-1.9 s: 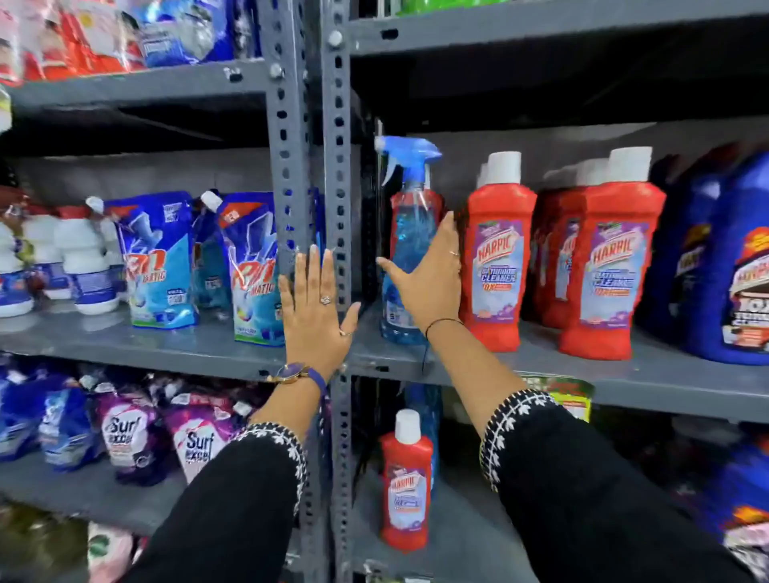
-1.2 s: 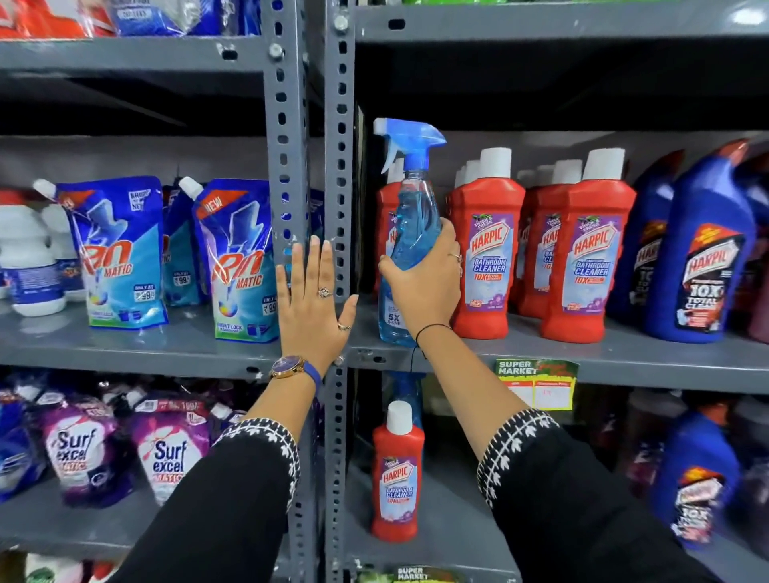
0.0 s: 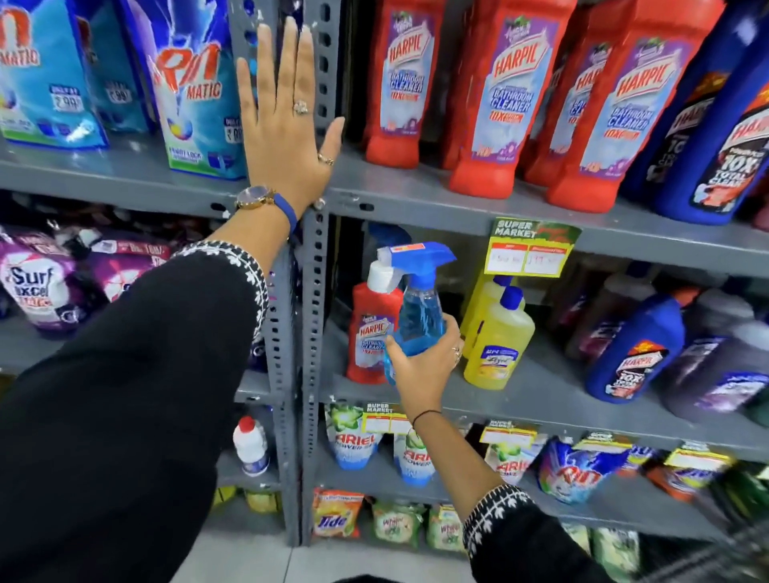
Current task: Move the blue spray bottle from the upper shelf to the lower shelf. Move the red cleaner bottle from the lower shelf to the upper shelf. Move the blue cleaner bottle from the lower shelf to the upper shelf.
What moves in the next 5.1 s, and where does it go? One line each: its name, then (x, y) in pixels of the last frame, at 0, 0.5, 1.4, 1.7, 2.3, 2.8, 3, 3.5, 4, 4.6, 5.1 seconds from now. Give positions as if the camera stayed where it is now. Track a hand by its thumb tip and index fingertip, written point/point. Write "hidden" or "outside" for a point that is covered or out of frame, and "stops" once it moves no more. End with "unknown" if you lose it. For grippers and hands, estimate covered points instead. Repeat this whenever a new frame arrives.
blue spray bottle: (417, 315) (427, 319) (424, 315) (424, 315) (424, 315) (424, 315) (424, 315) (424, 315) (424, 315) (423, 319) (369, 312)
red Harpic cleaner bottle: (374, 326) (374, 326) (375, 322) (372, 321) (369, 266) (412, 58) (416, 18) (402, 56) (403, 50) stops
right hand: (384, 335)/(431, 315) (404, 334)/(445, 316) (344, 333)/(398, 309) (344, 324)/(391, 310) (326, 281)/(384, 249) (351, 70)/(438, 47) (358, 17)/(441, 3) (357, 48)/(424, 36) (332, 245)/(363, 214) (407, 317)/(438, 305) (356, 315)/(381, 297)

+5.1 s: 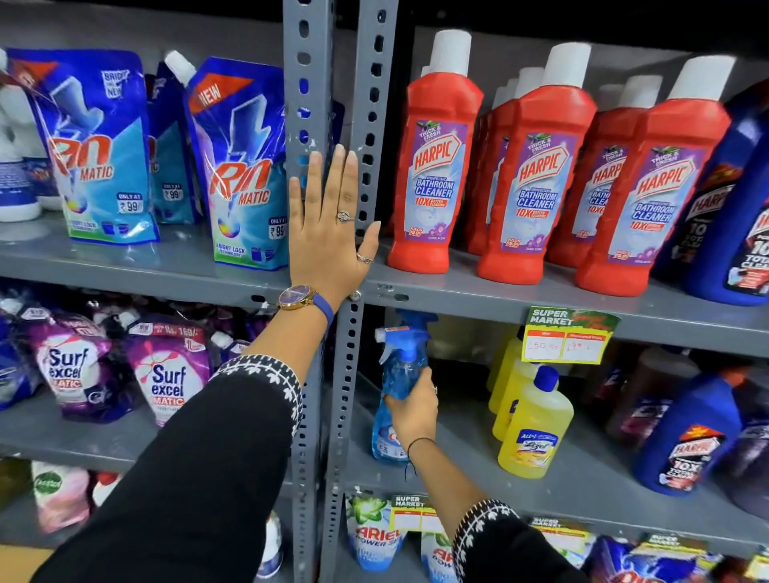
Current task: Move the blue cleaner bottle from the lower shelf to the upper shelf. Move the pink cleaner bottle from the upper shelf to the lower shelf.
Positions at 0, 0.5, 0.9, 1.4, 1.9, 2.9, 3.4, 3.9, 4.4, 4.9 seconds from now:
blue Harpic cleaner bottle: (690, 433) (690, 433) (690, 433) (705, 428) (690, 428) (623, 420) (700, 433) stops
left hand: (371, 215)/(344, 152) (372, 214)/(347, 150) (497, 201)/(492, 131) outside (764, 272)/(754, 209) (755, 268)/(731, 211) (748, 267)/(735, 209) (745, 268)/(733, 208) (745, 267)/(734, 209) (752, 266)/(735, 208)
right hand: (384, 397)/(409, 377) (396, 417)/(432, 383) (530, 462)/(555, 432) (670, 417)/(731, 397) (657, 414)/(715, 387) (587, 405)/(634, 378) (754, 375)/outside outside outside outside

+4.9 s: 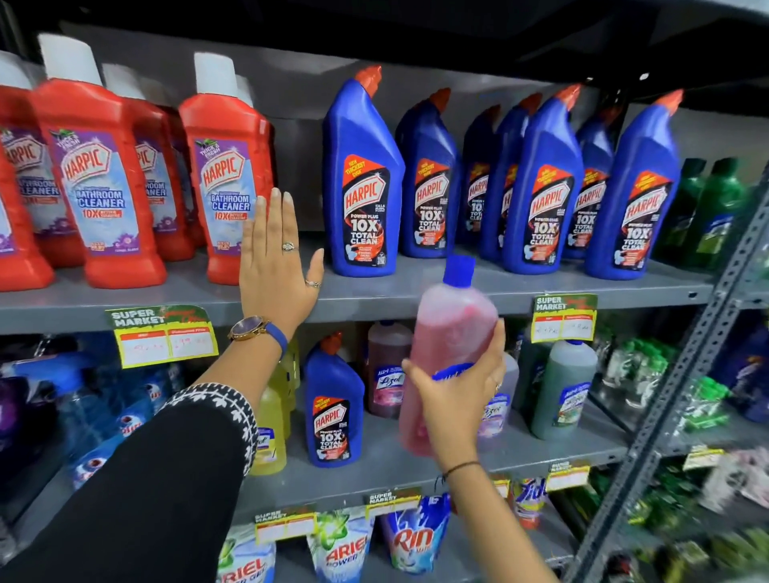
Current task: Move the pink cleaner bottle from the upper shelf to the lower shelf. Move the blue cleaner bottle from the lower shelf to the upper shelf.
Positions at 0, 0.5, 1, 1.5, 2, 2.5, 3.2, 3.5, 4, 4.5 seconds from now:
blue Harpic cleaner bottle: (333, 403) (333, 403) (333, 403) (333, 403) (324, 397) (329, 413) (412, 190) (463, 146) (452, 181) (464, 178)
pink Lizol cleaner bottle: (448, 357) (421, 408) (415, 394) (415, 394) stops
right hand: (404, 362)/(498, 319) (388, 414)/(451, 383) (385, 403)/(444, 376) (385, 406)/(446, 382) (295, 393)/(351, 351) (310, 411)/(361, 378) (405, 151)/(463, 118) (443, 108)/(508, 77) (425, 163)/(496, 127) (422, 215)/(504, 167)

